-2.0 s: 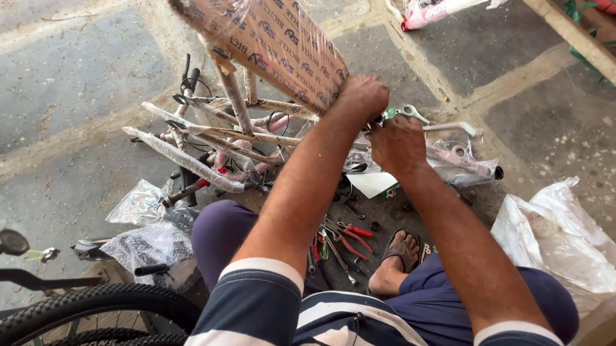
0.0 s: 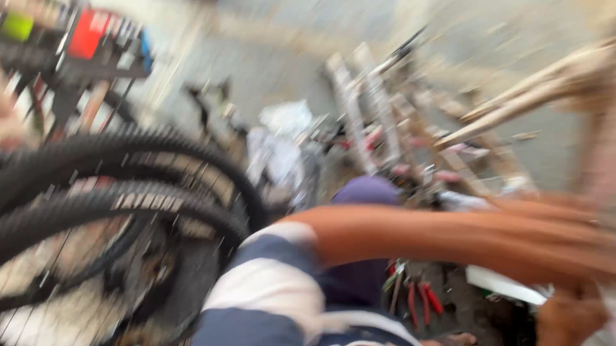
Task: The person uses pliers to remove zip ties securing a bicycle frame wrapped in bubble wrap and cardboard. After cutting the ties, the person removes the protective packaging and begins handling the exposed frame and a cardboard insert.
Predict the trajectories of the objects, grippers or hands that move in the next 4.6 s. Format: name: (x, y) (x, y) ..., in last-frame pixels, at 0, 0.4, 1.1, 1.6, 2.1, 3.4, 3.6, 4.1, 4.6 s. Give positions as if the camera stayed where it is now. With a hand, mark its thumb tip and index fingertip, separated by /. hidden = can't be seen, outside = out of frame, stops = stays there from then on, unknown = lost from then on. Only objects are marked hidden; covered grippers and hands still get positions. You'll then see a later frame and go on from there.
bubble-wrapped bicycle saddle: (274, 168) (275, 162) (221, 81) outside outside outside outside outside outside
bicycle frame with cardboard-wrapped rack: (595, 135) outside outside outside (548, 110) (544, 116) (547, 116) (534, 120) (530, 120)
small metal wrench: hidden (474, 263) (510, 318) outside outside (500, 281) (531, 250) (541, 248) (551, 246)
right hand: (561, 280)/(558, 287) (477, 266)/(477, 263) (488, 307)/(498, 305) outside outside (496, 281)/(499, 289) (526, 254)/(531, 263) (547, 233)/(537, 230) (547, 242)/(551, 246)

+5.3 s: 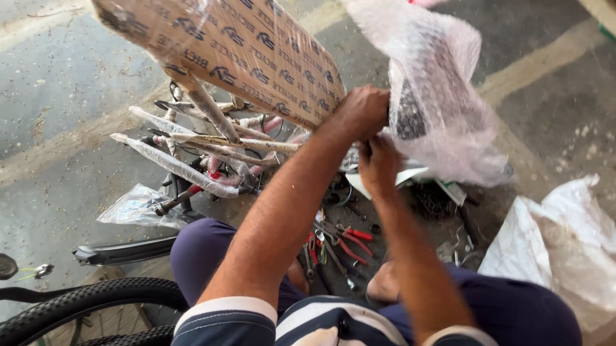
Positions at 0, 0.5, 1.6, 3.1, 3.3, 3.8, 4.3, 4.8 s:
bubble-wrapped bicycle saddle: (438, 88) (439, 92) (444, 96) (435, 91) (434, 94) (446, 95) (437, 90) (374, 98)
bicycle frame with cardboard-wrapped rack: (274, 69) (283, 76) (293, 78) (273, 70) (274, 77) (286, 82) (280, 75) (231, 81)
small metal wrench: hidden hidden hidden (362, 148) hidden hidden hidden (486, 142)
left hand: (381, 109)/(381, 113) (385, 109)/(381, 115) (389, 106)/(385, 109) (378, 110)/(378, 117) (380, 113)/(376, 121) (389, 114)/(387, 121) (380, 116)/(380, 117) (351, 127)/(360, 121)
right hand: (357, 144)/(359, 140) (366, 141)/(367, 135) (364, 137)/(363, 127) (355, 149)/(359, 149) (362, 147)/(367, 139) (352, 149)/(356, 136) (353, 145)/(353, 140) (488, 145)/(488, 137)

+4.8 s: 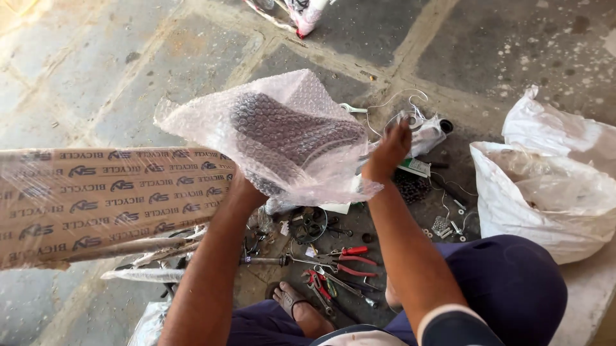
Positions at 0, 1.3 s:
bubble-wrapped bicycle saddle: (284, 136) (307, 127)
bicycle frame with cardboard-wrapped rack: (154, 192) (169, 177)
small metal wrench: (399, 119) (295, 179)
left hand: (279, 170)/(284, 161) (275, 178)/(272, 179)
right hand: (401, 122)/(399, 114) (299, 189)/(301, 181)

